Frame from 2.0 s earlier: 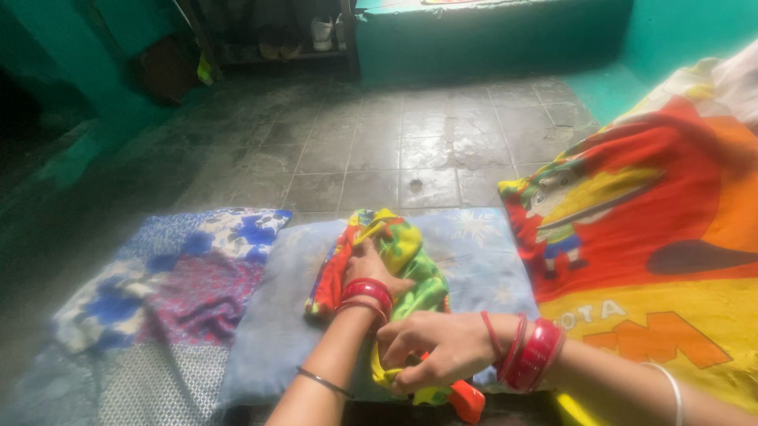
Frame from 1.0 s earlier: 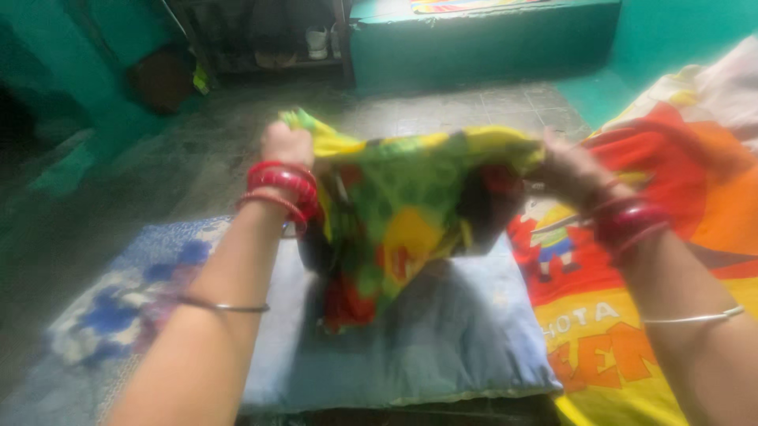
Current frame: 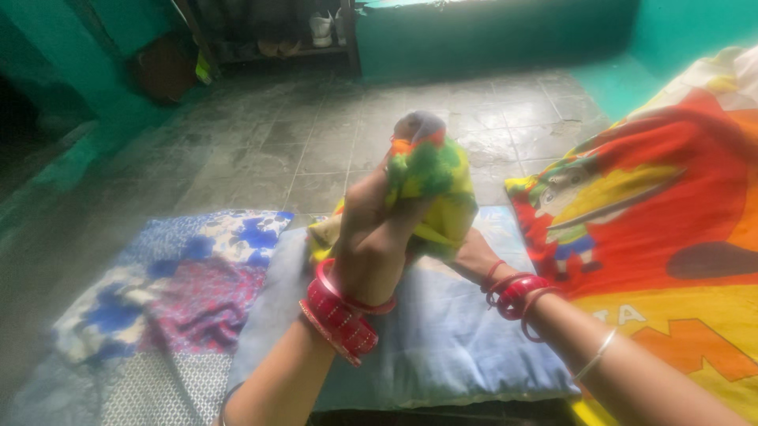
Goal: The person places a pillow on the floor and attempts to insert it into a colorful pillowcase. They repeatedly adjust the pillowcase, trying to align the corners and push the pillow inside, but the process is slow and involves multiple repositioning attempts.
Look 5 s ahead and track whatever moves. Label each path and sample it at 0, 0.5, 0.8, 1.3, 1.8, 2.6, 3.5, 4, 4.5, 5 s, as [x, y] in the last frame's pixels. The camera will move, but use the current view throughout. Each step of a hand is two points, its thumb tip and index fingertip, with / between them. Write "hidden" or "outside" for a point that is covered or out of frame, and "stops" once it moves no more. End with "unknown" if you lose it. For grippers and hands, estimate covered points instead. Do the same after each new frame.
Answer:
colorful cartoon-print pillowcase: [420, 195] [371, 205] [370, 126] [388, 249] [394, 249] [406, 265] [403, 271] [436, 267] [438, 261] [445, 287]
left hand: [428, 191]/[440, 143] [280, 90]/[291, 85] [189, 49]/[178, 23] [280, 282]/[275, 268] [299, 310]/[296, 301] [355, 312]/[337, 288] [323, 312]/[311, 305] [521, 414]/[497, 363] [443, 297]/[456, 280] [401, 265]/[416, 253]
right hand: [417, 247]/[415, 221] [469, 242]/[476, 250] [552, 112]/[551, 68] [521, 262]/[528, 257] [525, 288]/[539, 271] [483, 297]/[498, 275] [483, 293]/[494, 271] [443, 291]/[432, 279] [450, 257]/[438, 255] [426, 324]/[412, 282]

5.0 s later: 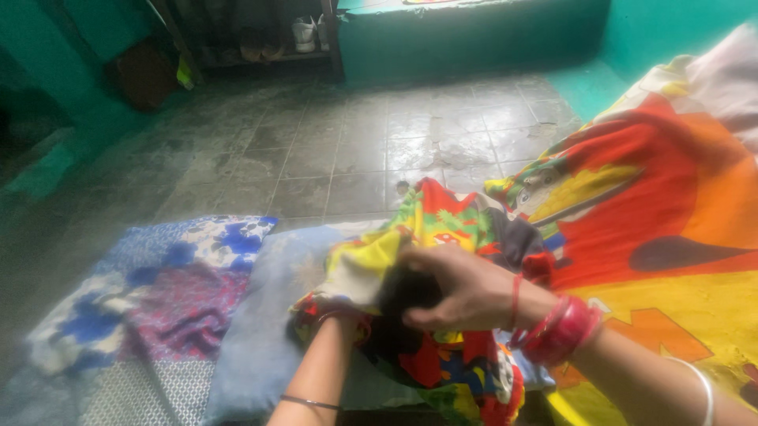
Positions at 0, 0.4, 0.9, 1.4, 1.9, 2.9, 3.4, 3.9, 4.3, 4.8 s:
colorful cartoon-print pillowcase: [426, 284] [435, 260] [435, 256] [456, 269] [434, 232] [431, 273] [409, 251] [413, 277] [429, 278] [433, 283]
left hand: [385, 264]/[400, 252] [405, 221]/[419, 205] [431, 265]/[446, 252] [443, 286]/[457, 274] [407, 230]/[417, 216] [449, 238]/[462, 224] [397, 240]/[407, 227] [407, 228]/[416, 216] [413, 241]/[422, 230] [477, 283]/[487, 270]
right hand: [407, 318]/[393, 278] [391, 355]/[396, 357] [409, 355]/[411, 347] [449, 240]/[451, 228] [440, 253]/[441, 241] [429, 225]/[427, 215] [462, 244]/[461, 235] [459, 245]/[458, 237] [466, 254]/[463, 247] [436, 259]/[431, 252]

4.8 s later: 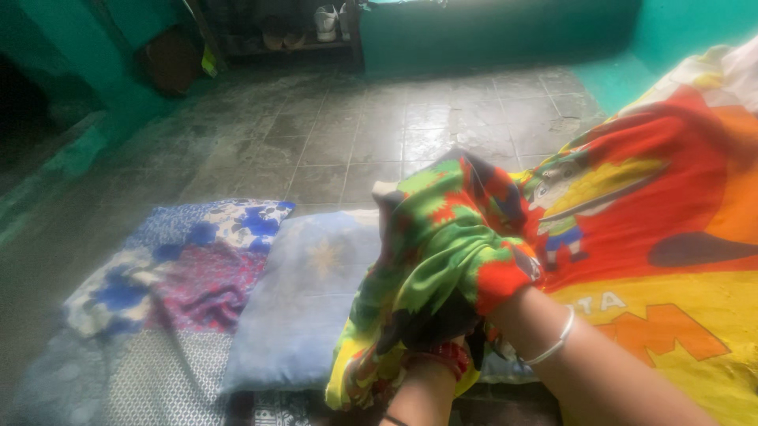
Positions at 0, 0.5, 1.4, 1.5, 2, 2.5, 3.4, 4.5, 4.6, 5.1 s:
colorful cartoon-print pillowcase: [438, 266] [411, 252] [416, 269] [422, 281] [454, 307] [410, 300] [425, 270] [437, 117] [395, 110] [393, 251]
left hand: [481, 264]/[491, 253] [415, 244]/[425, 235] [383, 254]/[394, 245] [381, 253]/[392, 245] [444, 284]/[450, 276] [351, 202]/[363, 197] [418, 160]/[407, 145] unknown
right hand: [442, 245]/[438, 239] [456, 253]/[451, 248] [463, 237]/[458, 233] [472, 258]/[467, 254] [466, 261]/[462, 257] [421, 271]/[411, 274] [398, 156]/[420, 99] [575, 92]/[587, 62] [541, 110]/[550, 99] [448, 267]/[442, 231]

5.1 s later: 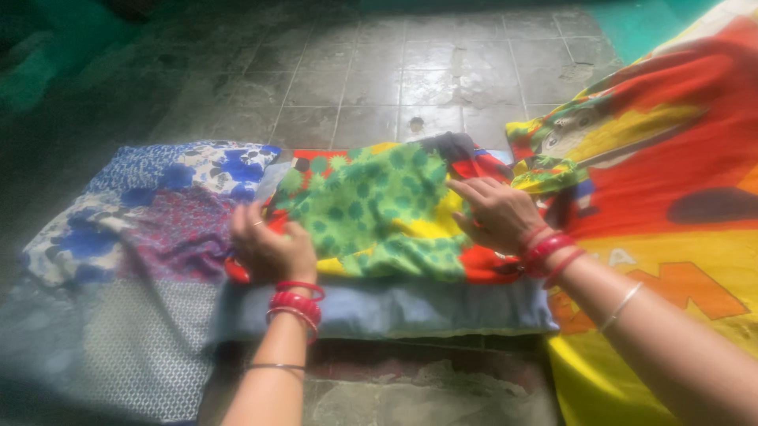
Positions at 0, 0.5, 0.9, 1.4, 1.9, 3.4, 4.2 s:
colorful cartoon-print pillowcase: [397, 213] [399, 215] [401, 214] [400, 214] [398, 212] [407, 204] [389, 198]
left hand: [285, 227]/[256, 208] [369, 258]/[322, 228] [369, 257]/[322, 227] [368, 258]/[323, 228] [368, 257]/[322, 228] [274, 242]/[276, 233] [280, 247]/[279, 247]
right hand: [456, 230]/[451, 192] [444, 266]/[454, 213] [444, 265]/[455, 213] unknown

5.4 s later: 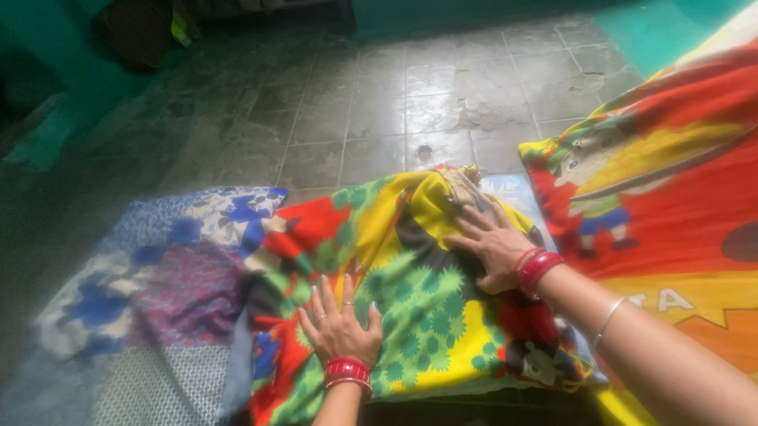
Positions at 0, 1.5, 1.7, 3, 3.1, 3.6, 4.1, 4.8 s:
colorful cartoon-print pillowcase: [403, 290] [402, 285] [401, 286] [406, 301] [417, 306] [409, 312] [424, 304] [423, 312]
left hand: [371, 305]/[343, 273] [367, 307]/[341, 278] [366, 308]/[341, 279] [331, 279]/[326, 267] [364, 314]/[364, 304] [355, 269]/[298, 242] [420, 357]/[445, 319] [425, 340]/[422, 304]
right hand: [484, 272]/[452, 231] [470, 242]/[463, 229] [474, 242]/[454, 229] [469, 325]/[453, 279] [470, 325]/[455, 281] [474, 329]/[455, 278] [461, 338]/[467, 315] [443, 287]/[444, 265]

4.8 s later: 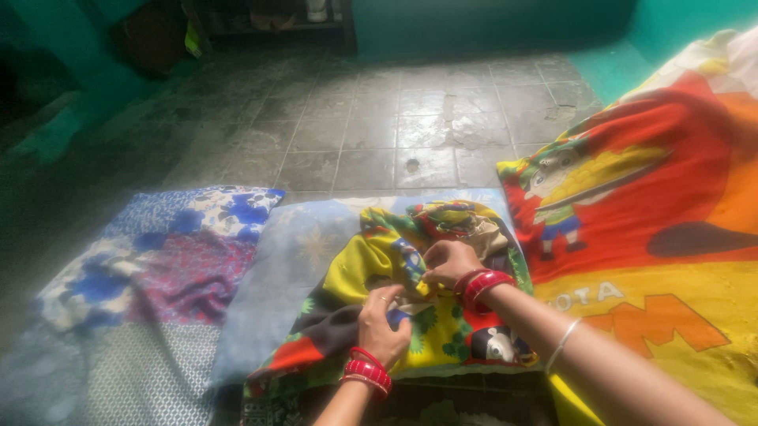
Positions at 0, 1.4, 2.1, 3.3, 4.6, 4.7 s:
colorful cartoon-print pillowcase: [403, 296] [365, 265] [366, 147] [377, 245] [359, 247] [360, 245]
left hand: [402, 318]/[402, 287] [167, 148]/[190, 130] [189, 155]/[191, 123] [295, 313]/[302, 295] [319, 334]/[328, 321] [318, 332]/[324, 311]
right hand: [422, 277]/[425, 258] [500, 176]/[515, 183] [575, 113]/[577, 104] [480, 274]/[488, 256] [468, 285]/[469, 275] [481, 280]/[480, 268]

